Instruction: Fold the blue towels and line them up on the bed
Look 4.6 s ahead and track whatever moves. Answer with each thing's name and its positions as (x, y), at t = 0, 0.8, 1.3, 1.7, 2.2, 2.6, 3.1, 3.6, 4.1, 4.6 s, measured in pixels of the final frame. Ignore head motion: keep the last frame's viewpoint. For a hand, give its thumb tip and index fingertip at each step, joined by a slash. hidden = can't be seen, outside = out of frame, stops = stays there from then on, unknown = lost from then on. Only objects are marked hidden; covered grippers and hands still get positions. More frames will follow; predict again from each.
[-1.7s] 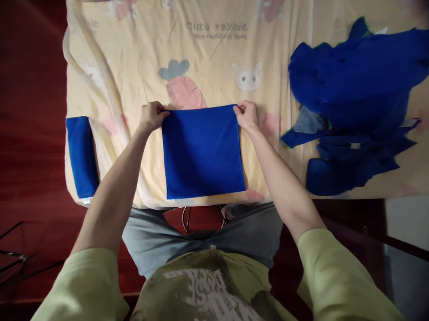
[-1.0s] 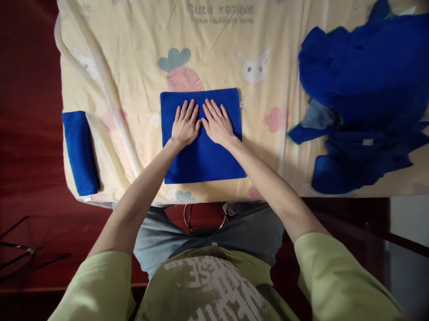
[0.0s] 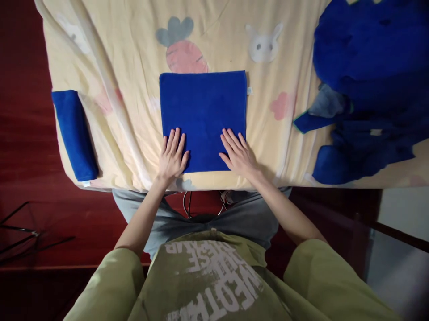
blue towel: (204, 121) (205, 128) (205, 125) (205, 126) (206, 125) (205, 139) (202, 141) stops
left hand: (190, 153)/(189, 132) (172, 174)/(180, 167) (172, 172)/(176, 167) (170, 169)/(174, 164) (169, 164)/(169, 160) (168, 170)/(168, 165) (164, 167)/(165, 165) (164, 164)/(164, 162) stops
right hand: (220, 156)/(218, 133) (243, 172)/(232, 167) (244, 164)/(234, 163) (246, 164)/(236, 163) (245, 156)/(243, 151) (243, 162)/(244, 157) (243, 160)/(242, 160) (242, 156)/(242, 157) stops

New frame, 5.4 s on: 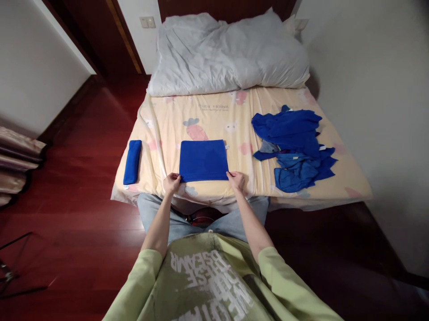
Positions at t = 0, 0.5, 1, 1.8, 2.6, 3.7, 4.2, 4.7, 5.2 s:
blue towel: (204, 160) (203, 160) (203, 160) (203, 170) stops
left hand: (179, 176)/(179, 176) (181, 182)/(185, 177) (180, 181)/(185, 176) (178, 193)/(183, 188) (180, 189)/(182, 187) (179, 182)/(178, 182) stops
right hand: (227, 172)/(229, 174) (228, 181)/(222, 176) (226, 179)/(222, 172) (230, 190)/(222, 186) (231, 188)/(226, 184) (227, 179)/(229, 180) stops

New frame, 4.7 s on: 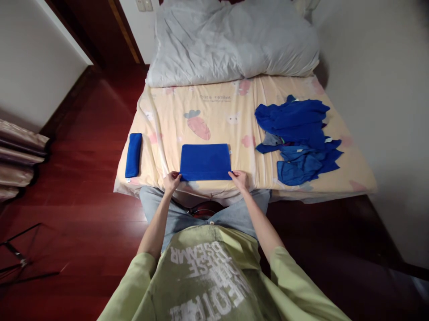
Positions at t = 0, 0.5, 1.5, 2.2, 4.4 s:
left hand: (180, 174)/(179, 175) (180, 174)/(179, 174) (182, 180)/(188, 172) (181, 178)/(184, 174) (181, 170)/(181, 170)
right hand: (229, 172)/(231, 173) (229, 172)/(231, 173) (230, 179)/(222, 173) (232, 178)/(225, 172) unknown

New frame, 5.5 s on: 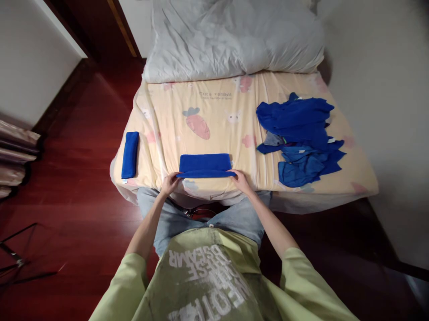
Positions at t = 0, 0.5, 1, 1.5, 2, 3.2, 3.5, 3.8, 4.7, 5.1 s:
blue towel: (205, 166) (205, 168) (204, 170) (204, 171) (205, 170) (204, 163) (206, 162) (191, 164) (138, 153) (138, 156)
left hand: (180, 177)/(181, 173) (179, 173)/(178, 172) (179, 174)/(177, 173) (179, 175)/(178, 174) (182, 181)/(187, 172) (184, 168)/(186, 165) (180, 164)/(183, 165) (165, 153)/(166, 155) (141, 135)/(142, 139) (140, 137)/(144, 140)
right hand: (231, 176)/(226, 171) (230, 170)/(230, 170) (227, 168)/(231, 173) (227, 168)/(230, 172) (229, 178)/(221, 170) (227, 165)/(222, 162) (228, 167)/(222, 161) (209, 175)/(204, 170) (131, 179)/(134, 183) (134, 180)/(136, 184)

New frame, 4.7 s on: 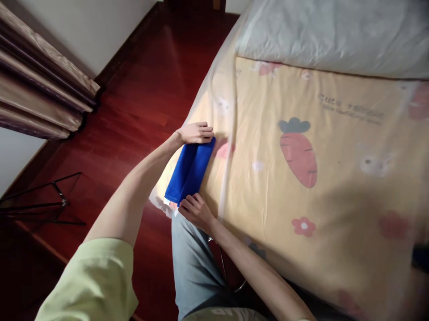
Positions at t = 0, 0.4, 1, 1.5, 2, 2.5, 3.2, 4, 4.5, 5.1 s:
blue towel: hidden hidden hidden hidden hidden hidden outside (314, 233) (346, 274) outside
left hand: (210, 141)/(207, 145) (207, 144)/(209, 147) (215, 177)/(213, 158) (255, 223)/(255, 212) (308, 249)/(299, 248) (307, 249)/(299, 249) (304, 250)/(298, 250) unknown
right hand: (180, 206)/(181, 211) (182, 208)/(183, 212) (202, 277)/(193, 262) (266, 312)/(260, 299) outside/(336, 320) outside outside (324, 294)/(315, 295) outside outside

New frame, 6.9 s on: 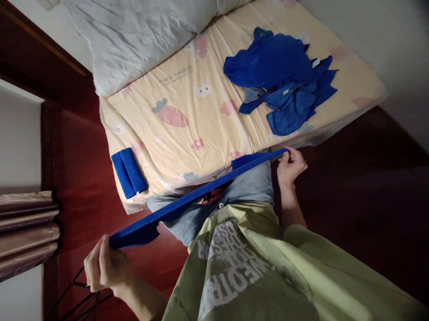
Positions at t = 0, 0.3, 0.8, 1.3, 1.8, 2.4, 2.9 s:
blue towel: (200, 192) (205, 183) (203, 154) (195, 143) (190, 139) (190, 141) (187, 142)
left hand: (113, 248)/(109, 237) (115, 222)/(113, 217) (128, 170)/(127, 169) (135, 149)/(137, 158) (137, 143)/(137, 151) (161, 149)/(154, 144) (161, 148)/(154, 144)
right hand: (286, 152)/(284, 148) (292, 142)/(289, 137) (259, 97)/(263, 103) (248, 88)/(251, 94) (238, 89)/(242, 96) (244, 119)/(244, 116) (249, 131)/(251, 128)

